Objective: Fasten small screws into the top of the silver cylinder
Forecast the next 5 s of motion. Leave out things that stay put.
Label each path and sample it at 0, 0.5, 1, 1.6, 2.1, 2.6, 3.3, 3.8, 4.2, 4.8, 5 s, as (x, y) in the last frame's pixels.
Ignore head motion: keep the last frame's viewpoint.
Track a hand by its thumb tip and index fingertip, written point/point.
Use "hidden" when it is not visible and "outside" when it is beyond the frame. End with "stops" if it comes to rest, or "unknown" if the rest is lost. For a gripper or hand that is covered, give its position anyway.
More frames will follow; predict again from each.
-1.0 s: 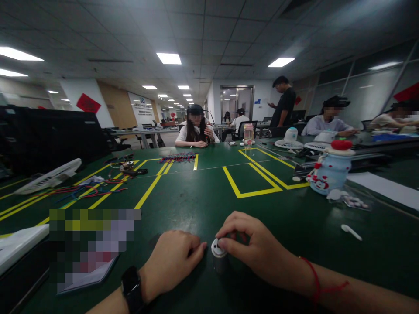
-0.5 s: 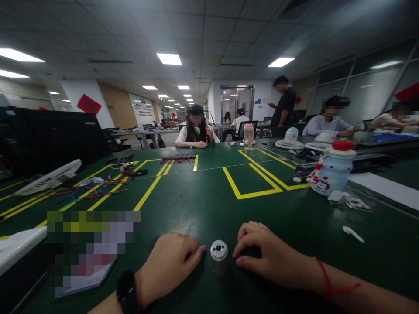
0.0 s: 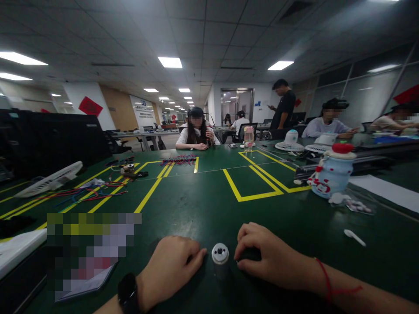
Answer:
small dark metal screw: (219, 249) (219, 249) (221, 246) (221, 250) (221, 250) (219, 247) (231, 255) (238, 261) hidden hidden hidden
right hand: (244, 264)/(239, 259) (224, 252)/(219, 250) (224, 252)/(219, 249) (254, 205)/(254, 220) (226, 246)/(218, 221) (221, 250)/(218, 249) (241, 259)/(236, 253) (249, 212)/(246, 219) (234, 260)/(233, 260) (239, 259)/(235, 249) (236, 256)/(233, 257)

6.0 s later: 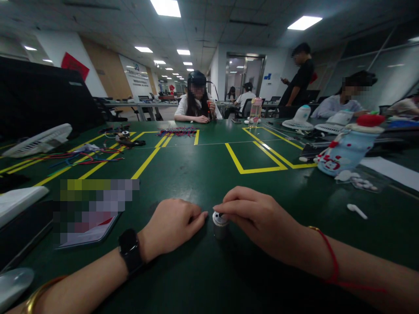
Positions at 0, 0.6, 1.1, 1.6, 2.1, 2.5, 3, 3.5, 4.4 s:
small dark metal screw: (220, 214) (223, 214) (223, 214) (223, 214) (223, 214) (223, 211) (230, 220) (236, 227) (221, 215)
right hand: (229, 215)/(214, 216) (236, 202)/(231, 202) (241, 194)/(239, 195) (231, 223)/(223, 205) (227, 233)/(218, 210) (227, 210)/(226, 210) (240, 231)/(237, 229) (255, 179)/(250, 183) (228, 211)/(223, 203)

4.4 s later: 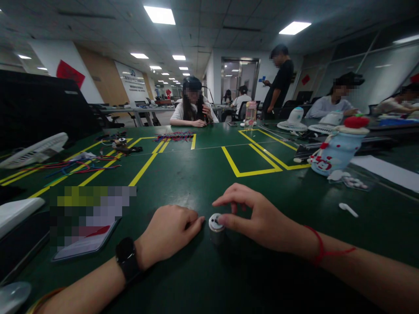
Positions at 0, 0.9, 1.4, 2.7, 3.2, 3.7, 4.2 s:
left hand: (203, 218)/(188, 233) (200, 214)/(201, 211) stops
right hand: (222, 216)/(217, 208) (221, 220)/(217, 213) (238, 237)/(235, 233) (220, 216)/(216, 215) (217, 219)/(213, 219) (227, 212)/(213, 208) (238, 197)/(234, 197)

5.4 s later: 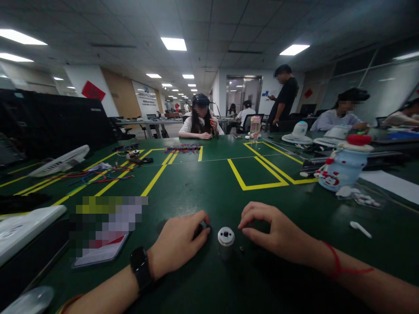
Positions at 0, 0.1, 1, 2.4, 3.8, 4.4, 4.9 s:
small dark metal screw: (242, 249) (242, 249) (224, 233) hidden hidden (225, 233) (225, 233)
right hand: (246, 232)/(242, 233) (248, 247)/(242, 239) (229, 239)/(222, 233) (244, 252)/(240, 252) (229, 237)/(221, 239) (250, 231)/(242, 232) (228, 245)/(223, 226)

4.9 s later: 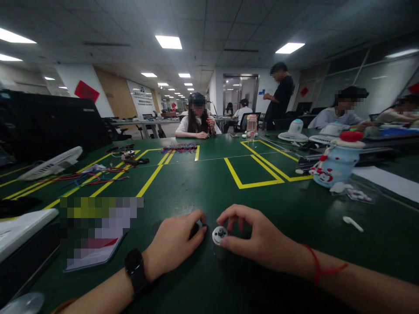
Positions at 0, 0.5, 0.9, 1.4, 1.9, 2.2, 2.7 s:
small dark metal screw: (221, 232) (221, 232) (221, 232) (231, 227) (220, 229) (221, 232) (220, 233)
right hand: (223, 244)/(218, 225) (238, 245)/(237, 240) (240, 238)/(234, 231) (234, 232)/(229, 228) (226, 232)/(218, 226) (231, 237)/(217, 232) (251, 193)/(245, 201)

